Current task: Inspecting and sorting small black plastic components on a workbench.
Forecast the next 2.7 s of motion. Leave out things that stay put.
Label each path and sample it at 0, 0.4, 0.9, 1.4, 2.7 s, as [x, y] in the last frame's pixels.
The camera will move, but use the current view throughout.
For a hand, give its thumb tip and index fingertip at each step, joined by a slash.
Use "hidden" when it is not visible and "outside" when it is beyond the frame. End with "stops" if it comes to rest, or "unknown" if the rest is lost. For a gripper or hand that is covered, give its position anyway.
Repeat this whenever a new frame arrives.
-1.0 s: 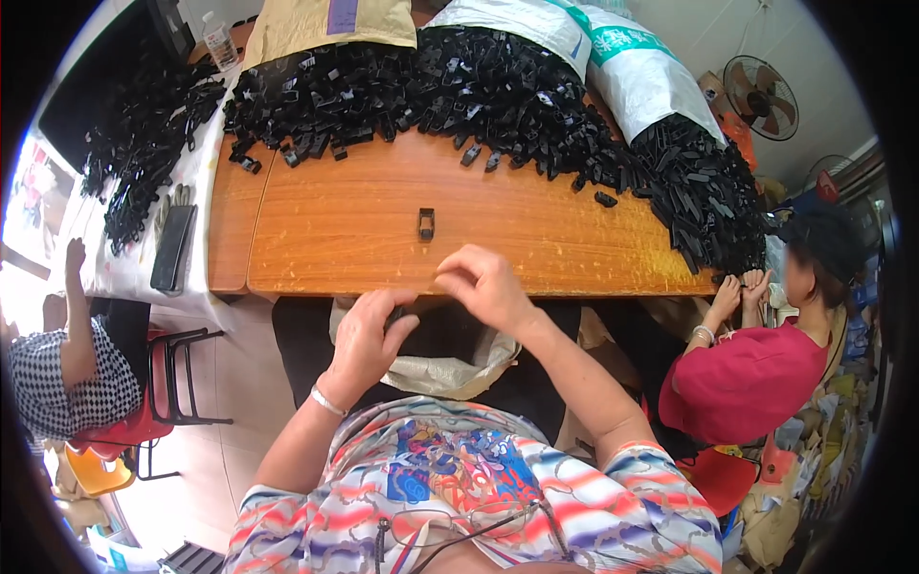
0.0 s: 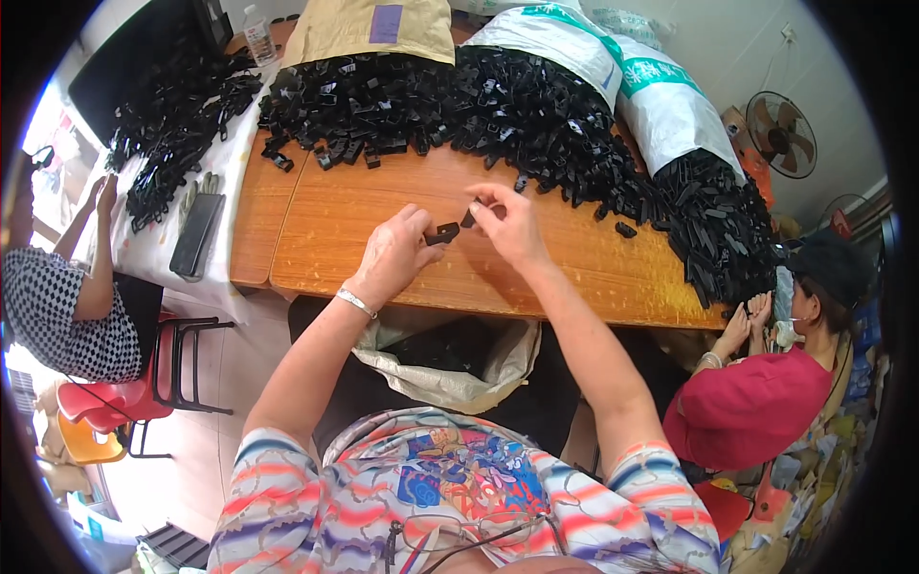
black plastic buckle frame: [444, 232] [439, 241] [430, 249] [412, 262] [434, 292]
small black plastic clip piece: [470, 217] [454, 229] [444, 255] [426, 268] [446, 300]
left hand: [436, 251]/[426, 236] [441, 253]/[433, 237] [428, 257]/[435, 237] [417, 275]/[420, 245] [433, 300]/[442, 277]
right hand: [472, 208]/[470, 191] [462, 244]/[467, 230] [447, 272]/[450, 250] [434, 281]/[436, 260] [450, 313]/[456, 292]

